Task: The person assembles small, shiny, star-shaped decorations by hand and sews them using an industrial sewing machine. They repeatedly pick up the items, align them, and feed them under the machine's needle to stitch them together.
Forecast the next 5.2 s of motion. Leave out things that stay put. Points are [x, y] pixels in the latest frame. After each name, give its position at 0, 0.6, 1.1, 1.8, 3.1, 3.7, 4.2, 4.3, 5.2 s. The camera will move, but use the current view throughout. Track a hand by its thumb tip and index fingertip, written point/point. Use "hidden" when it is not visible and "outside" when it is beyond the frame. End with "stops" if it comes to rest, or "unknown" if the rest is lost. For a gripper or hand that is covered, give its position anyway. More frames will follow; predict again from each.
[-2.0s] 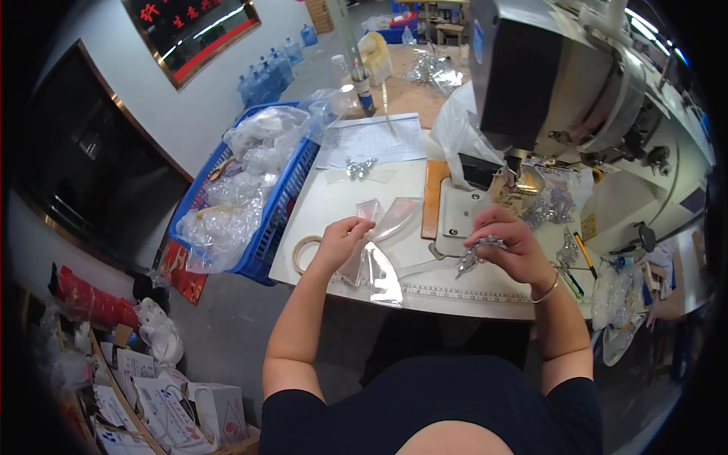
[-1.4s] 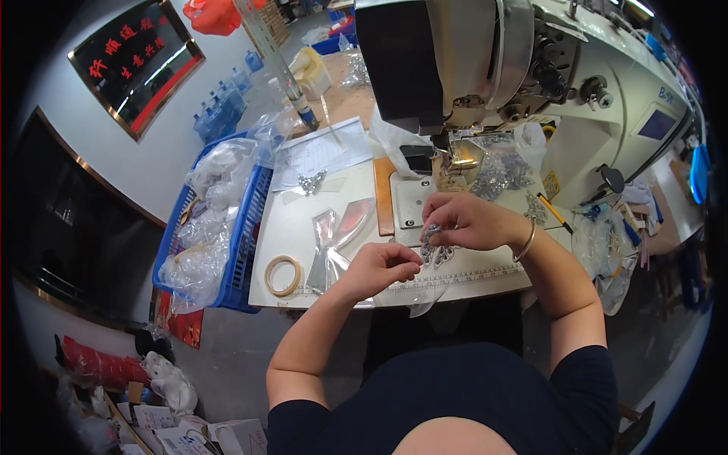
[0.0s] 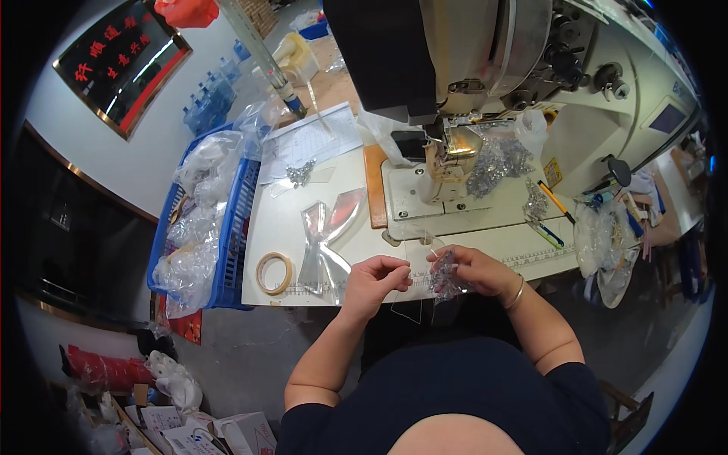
silver rhinestone decoration: [445, 274] [439, 278] [453, 269] [451, 271] [432, 261] stops
clear plastic bow-shaped cutout: [419, 276] [423, 278] [422, 275] [430, 295] [428, 265] stops
left hand: [404, 269]/[407, 264] [407, 270]/[400, 271] [405, 277]/[404, 275] [412, 293]/[408, 296] [415, 265]/[415, 258] stops
right hand: [448, 273]/[433, 261] [431, 275]/[432, 271] [436, 274]/[443, 266] [445, 283]/[444, 279] [439, 245]/[436, 253] stops

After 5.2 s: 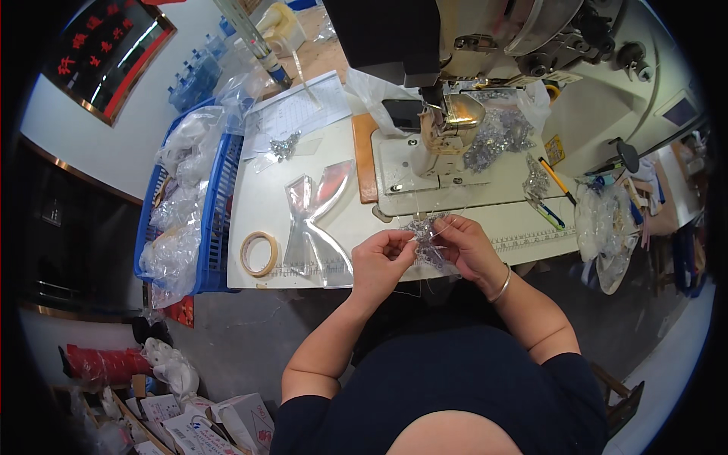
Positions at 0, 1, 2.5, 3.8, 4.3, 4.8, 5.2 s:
silver rhinestone decoration: [427, 239] [426, 240] [423, 246] [428, 126] [424, 128] [429, 125] [438, 140]
clear plastic bow-shaped cutout: [422, 243] [423, 243] [423, 241] [426, 128] [422, 132] [426, 130] [435, 146]
left hand: [413, 244]/[408, 236] [412, 241]/[399, 226] [425, 248]/[432, 227] [422, 112]/[426, 109] [413, 107]/[424, 105] [412, 97]/[420, 106] [413, 143]/[422, 136]
right hand: [439, 222]/[435, 228] [432, 237]/[435, 230] [439, 238]/[445, 235] [461, 120]/[465, 125] [458, 122]/[462, 120] [459, 118]/[465, 124] [464, 149]/[468, 142]

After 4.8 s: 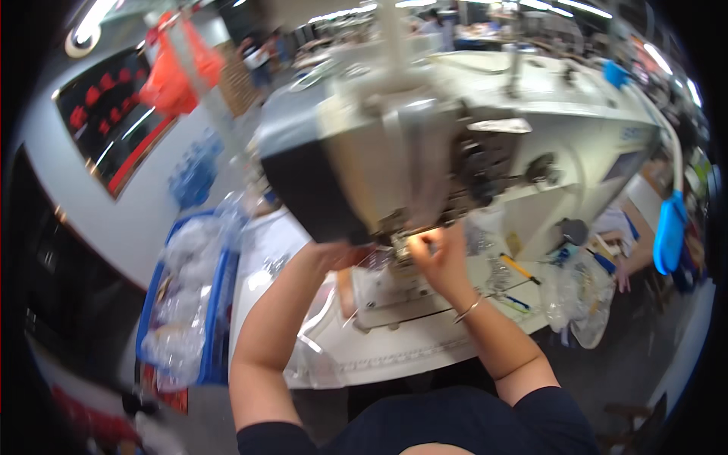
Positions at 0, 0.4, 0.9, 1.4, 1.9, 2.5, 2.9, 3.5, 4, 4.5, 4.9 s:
silver rhinestone decoration: [384, 253] [390, 267] [357, 339] [363, 360] [368, 356] [385, 366] [386, 368] [385, 371] [384, 363] [369, 344] [377, 332]
clear plastic bow-shaped cutout: [382, 257] [389, 272] [361, 337] [368, 356] [372, 347] [390, 370] [393, 372] [389, 377] [382, 364] [371, 347] [369, 338]
green and blue thread snips: [512, 301] [512, 301] [501, 297] [395, 349] [404, 352] [414, 355] [415, 355] [417, 358] [419, 357] [401, 346] [384, 328]
left hand: [369, 229]/[377, 234] [371, 272]/[379, 263] [354, 345]/[353, 336] [365, 363]/[360, 355] [365, 361]/[363, 358] [365, 367]/[365, 372] [367, 369]/[367, 373] [368, 372]/[367, 379] [374, 363]/[374, 366] [373, 355]/[368, 328] [381, 344]/[366, 320]
right hand: [407, 245]/[412, 249] [412, 271]/[414, 266] [514, 307]/[513, 298] [403, 354]/[396, 334] [476, 333]/[483, 310] [421, 363]/[414, 348] [421, 363]/[412, 351] [423, 365]/[415, 353] [401, 368]/[402, 354] [395, 334]/[389, 330] [378, 332]/[370, 317]

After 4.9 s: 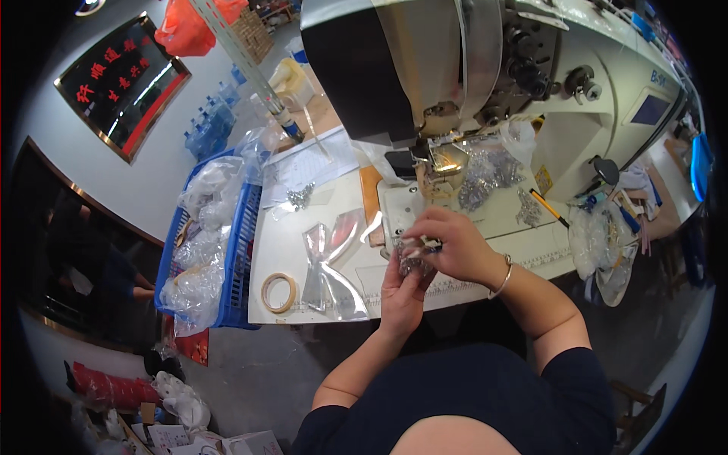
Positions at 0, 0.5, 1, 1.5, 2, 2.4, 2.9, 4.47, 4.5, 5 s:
silver rhinestone decoration: [413, 257] [422, 266] [423, 269] [405, 258] [406, 263] [409, 266] [415, 271] [411, 274] [412, 272] [390, 262]
green and blue thread snips: [423, 249] [417, 233] [416, 234] [448, 225] [444, 233] [413, 241] [412, 236] [486, 239] [488, 239] [501, 237]
left hand: [416, 271]/[402, 243] [394, 262]/[409, 240] [402, 267]/[409, 242] [395, 266]/[386, 241] [399, 267]/[389, 244] [407, 271]/[396, 246] [392, 272]/[404, 247] [398, 274]/[398, 253] [398, 274]/[397, 253] [378, 272]/[371, 253]
right hand: [416, 254]/[409, 236] [411, 249]/[418, 236] [411, 248]/[418, 237] [433, 233]/[428, 223] [433, 243]/[431, 236] [406, 251]/[409, 235] [404, 252]/[411, 243] [487, 248]/[494, 234] [486, 245]/[493, 231] [439, 234]/[416, 236]

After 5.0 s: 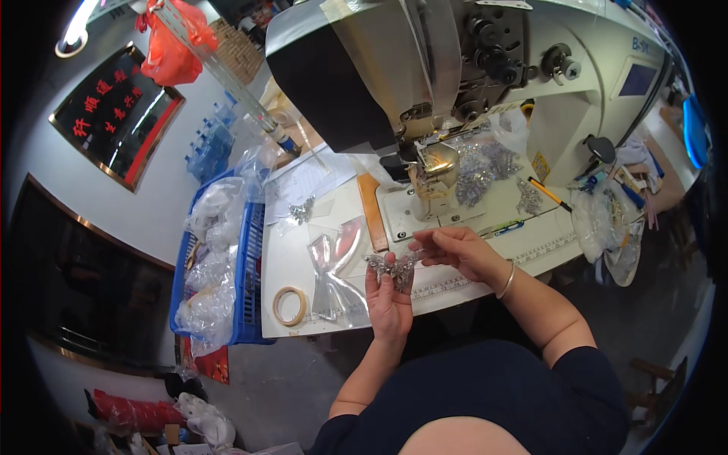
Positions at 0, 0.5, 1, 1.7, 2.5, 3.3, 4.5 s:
silver rhinestone decoration: [395, 266] [396, 267] [410, 277] [418, 281] [418, 281] [417, 280] [451, 272]
clear plastic bow-shaped cutout: [396, 267] [396, 269] [405, 274] [407, 278] [407, 278] [404, 271] [448, 268]
left hand: [384, 277]/[375, 259] [385, 278]/[375, 259] [406, 280]/[399, 258] unknown
right hand: [439, 234]/[417, 238] [439, 230]/[419, 235] [402, 271]/[401, 256] [405, 264]/[410, 258] [405, 265]/[410, 261] [411, 272]/[403, 238] [464, 258]/[466, 253]

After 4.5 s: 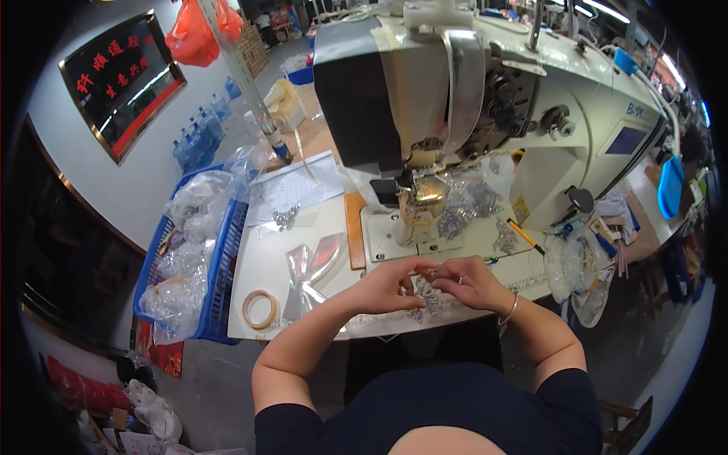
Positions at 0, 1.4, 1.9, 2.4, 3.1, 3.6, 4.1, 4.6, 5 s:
silver rhinestone decoration: [424, 296] [425, 206] [426, 207] [426, 208] [424, 210] [425, 212] [425, 213] [421, 214] [411, 286]
clear plastic bow-shaped cutout: [422, 292] [429, 205] [430, 206] [426, 207] [424, 209] [425, 211] [425, 212] [421, 213] [418, 273]
green and blue thread snips: [488, 260] [488, 260] [488, 260] [488, 260] [488, 260] [488, 260] [488, 260] [488, 260] [471, 271]
left hand: [424, 308]/[433, 269] [406, 200]/[411, 161] [411, 201]/[415, 150] [406, 199]/[412, 147] [407, 193]/[411, 143] [409, 189]/[410, 141] [405, 178]/[404, 134] [397, 216]/[408, 181] [405, 300]/[400, 280]
right hand: [438, 284]/[441, 280] [431, 185]/[424, 170] [431, 189]/[426, 182] [434, 182]/[438, 180] [428, 181]/[426, 169] [429, 186]/[427, 175] [429, 184]/[426, 174] [430, 189]/[424, 175] [482, 280]/[478, 266]

